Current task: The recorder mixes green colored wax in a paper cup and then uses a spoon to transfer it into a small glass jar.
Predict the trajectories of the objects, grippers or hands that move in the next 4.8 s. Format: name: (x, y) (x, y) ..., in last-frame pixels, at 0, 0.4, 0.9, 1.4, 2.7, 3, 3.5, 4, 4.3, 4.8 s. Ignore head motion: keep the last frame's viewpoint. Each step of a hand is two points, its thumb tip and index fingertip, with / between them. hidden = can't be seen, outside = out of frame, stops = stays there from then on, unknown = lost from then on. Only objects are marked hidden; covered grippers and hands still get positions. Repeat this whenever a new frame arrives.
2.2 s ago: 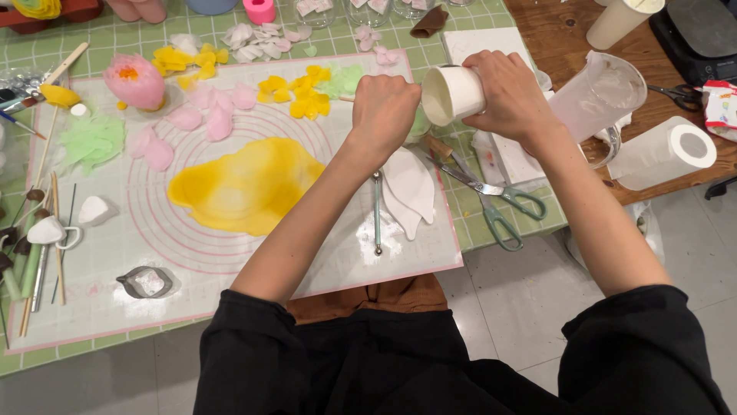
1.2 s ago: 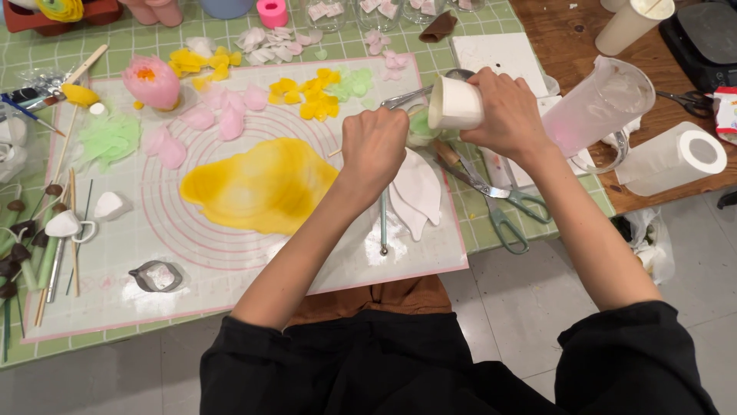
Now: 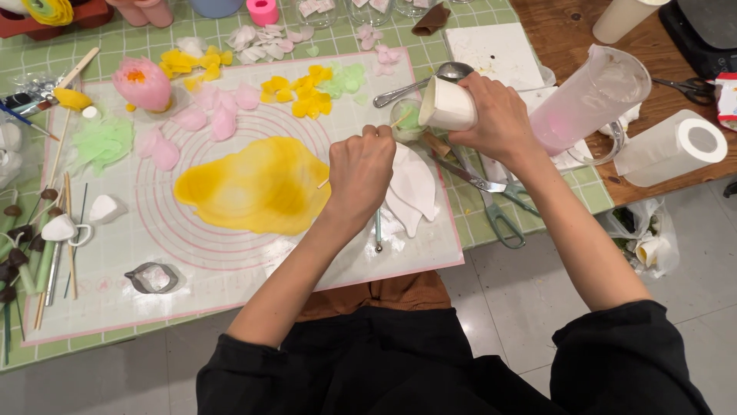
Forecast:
white paper cup: (448, 105) (446, 105) (461, 101) (496, 93) (489, 146) stops
thin wooden stirring stick: (366, 145) (370, 142) (361, 127) (390, 126) (442, 160) (432, 165) (431, 169) (432, 169) (440, 177) (434, 170)
left hand: (373, 152)/(378, 148) (378, 141)/(381, 144) (375, 124)/(375, 125) (409, 118)/(411, 113) (453, 159)/(454, 155) (452, 178)/(458, 176) (455, 180)/(459, 180) (453, 169)/(455, 161) (451, 185)/(454, 181) (452, 171)/(454, 165)
right hand: (453, 135)/(461, 87) (451, 135)/(461, 88) (457, 134)/(483, 84) (540, 94)/(488, 89) (533, 103)/(475, 127) (539, 103)/(494, 133) (539, 106)/(490, 130) (537, 105)/(486, 123) (536, 107)/(487, 125) (531, 116)/(487, 124)

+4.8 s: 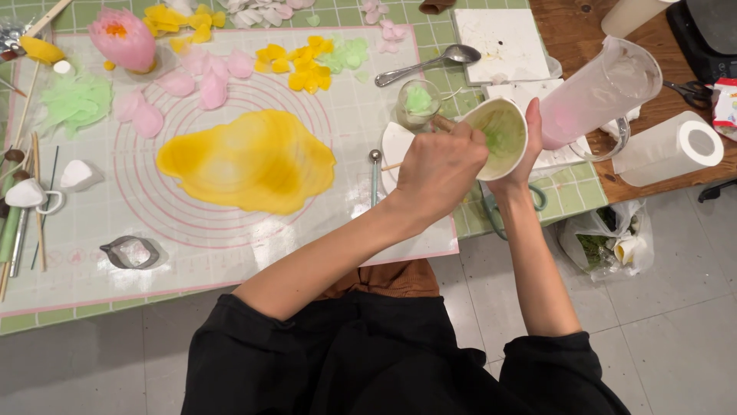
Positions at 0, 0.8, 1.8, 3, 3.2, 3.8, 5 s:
white paper cup: (497, 138) (500, 140) (493, 148) (497, 143) (497, 147) (502, 141) (507, 153)
thin wooden stirring stick: (438, 154) (445, 157) (431, 185) (443, 165) (441, 168) (438, 164) (446, 168)
left hand: (456, 157)/(459, 150) (479, 162)/(483, 144) (447, 202)/(452, 190) (460, 173)/(459, 168) (457, 177)/(458, 178) (462, 179)/(462, 170) (472, 182)/(475, 174)
right hand: (540, 105)/(495, 110) (522, 116)/(499, 114) (540, 121)/(512, 115) (543, 123)/(515, 117) (545, 126)/(514, 118) (550, 122)/(523, 114) (544, 123)/(516, 116)

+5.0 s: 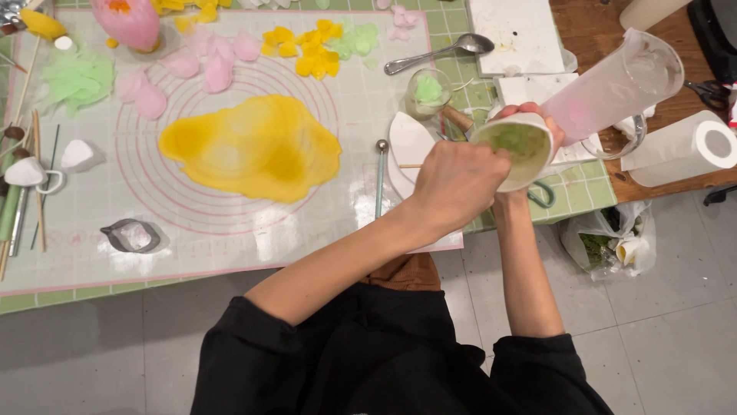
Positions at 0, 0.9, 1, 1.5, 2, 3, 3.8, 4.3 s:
white paper cup: (516, 150) (506, 140) (504, 138) (501, 131) (507, 140) (520, 148) (532, 145) (511, 152)
thin wooden stirring stick: (455, 164) (459, 164) (455, 162) (456, 155) (456, 159) (455, 165) (473, 151) (471, 160)
left hand: (481, 179)/(485, 171) (472, 155)/(471, 146) (472, 164)/(471, 155) (467, 157)/(467, 148) (472, 153)/(471, 148) (468, 176)/(478, 159) (505, 141)/(503, 136) (494, 175)/(490, 176)
right hand: (556, 121)/(527, 112) (552, 116)/(530, 100) (552, 118)/(531, 101) (542, 116)/(531, 105) (566, 112)/(539, 119) (563, 122)/(546, 121) (554, 110)/(539, 117) (536, 115)/(524, 126)

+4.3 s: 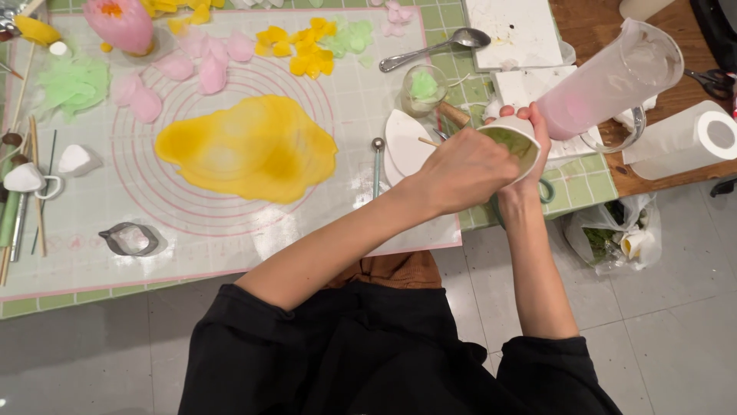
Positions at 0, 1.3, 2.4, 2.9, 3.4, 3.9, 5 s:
white paper cup: (511, 146) (494, 110) (487, 98) (487, 97) (488, 98) (537, 133) (546, 148)
thin wooden stirring stick: (469, 156) (392, 89) (384, 98) (398, 104) (379, 109) (454, 45) (514, 132)
metal spoon: (435, 48) (435, 48) (435, 48) (435, 48) (435, 48) (435, 48) (465, 22)
left hand: (493, 170)/(489, 171) (396, 87)/(396, 84) (379, 100)/(383, 99) (391, 114)/(395, 108) (367, 116)/(381, 109) (429, 49)/(431, 46) (446, 22)/(445, 18)
right hand: (535, 108)/(523, 119) (475, 108)/(436, 103) (476, 103)/(459, 95) (472, 103)/(456, 96) (475, 104)/(459, 96) (526, 128)/(499, 121) (558, 125)/(528, 117)

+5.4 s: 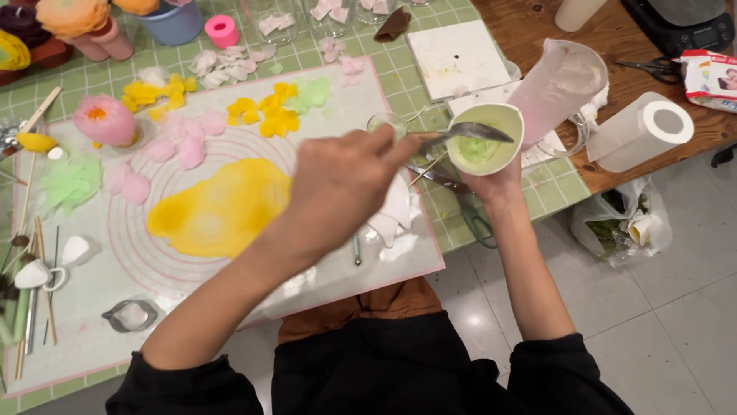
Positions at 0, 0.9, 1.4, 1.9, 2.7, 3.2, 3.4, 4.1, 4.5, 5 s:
white paper cup: (485, 139) (463, 164) (472, 155) (439, 154) (447, 170) (436, 167) (436, 161) (435, 156) (451, 152) (487, 142)
metal spoon: (438, 138) (433, 157) (433, 163) (443, 158) (427, 158) (407, 171) (406, 173) (407, 181) (416, 190) (420, 173)
left hand: (392, 160)/(409, 143) (411, 169)/(416, 164) (408, 187)/(404, 185) (423, 192)/(421, 208) (403, 176)/(419, 156) (387, 184)/(388, 183) (387, 185)/(389, 187) (396, 193)/(400, 194) (403, 199)/(412, 199) (404, 200)/(405, 191)
right hand: (503, 120)/(480, 115) (481, 128)/(461, 135) (482, 115)/(464, 122) (447, 132)/(407, 142) (454, 126)/(441, 136) (446, 121)/(433, 133) (446, 116)/(430, 125) (455, 116)/(444, 125) (477, 111)/(462, 113) (494, 115)/(481, 109)

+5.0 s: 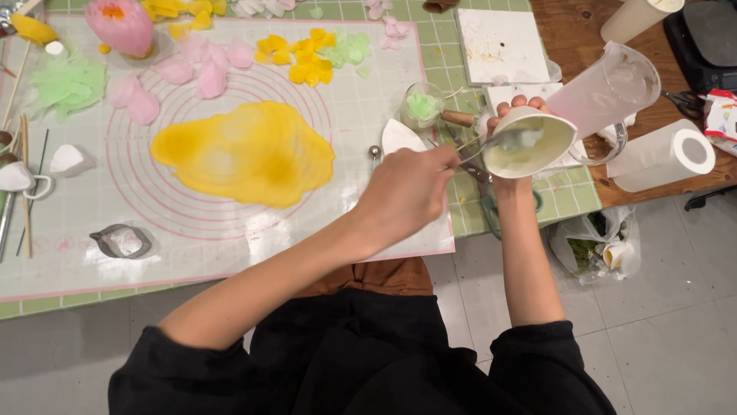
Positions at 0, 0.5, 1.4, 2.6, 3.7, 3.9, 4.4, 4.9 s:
white paper cup: (529, 142) (494, 138) (474, 152) (518, 124) (626, 186) (628, 162) (652, 151) (652, 151)
metal spoon: (472, 154) (470, 147) (467, 136) (417, 55) (416, 65) (411, 62) (413, 57) (415, 54)
left hand: (451, 178)/(453, 170) (472, 178)/(474, 183) (430, 154)/(438, 143) (387, 74)/(396, 74) (385, 93)/(400, 71) (381, 93)/(396, 69) (392, 95)/(390, 91) (414, 31)/(410, 41)
right hand: (544, 116)/(532, 107) (517, 113)/(505, 118) (495, 104)/(483, 110) (539, 124)/(497, 112) (583, 199)/(605, 185) (588, 179)/(629, 160) (620, 175)/(677, 163) (480, 145)/(475, 138)

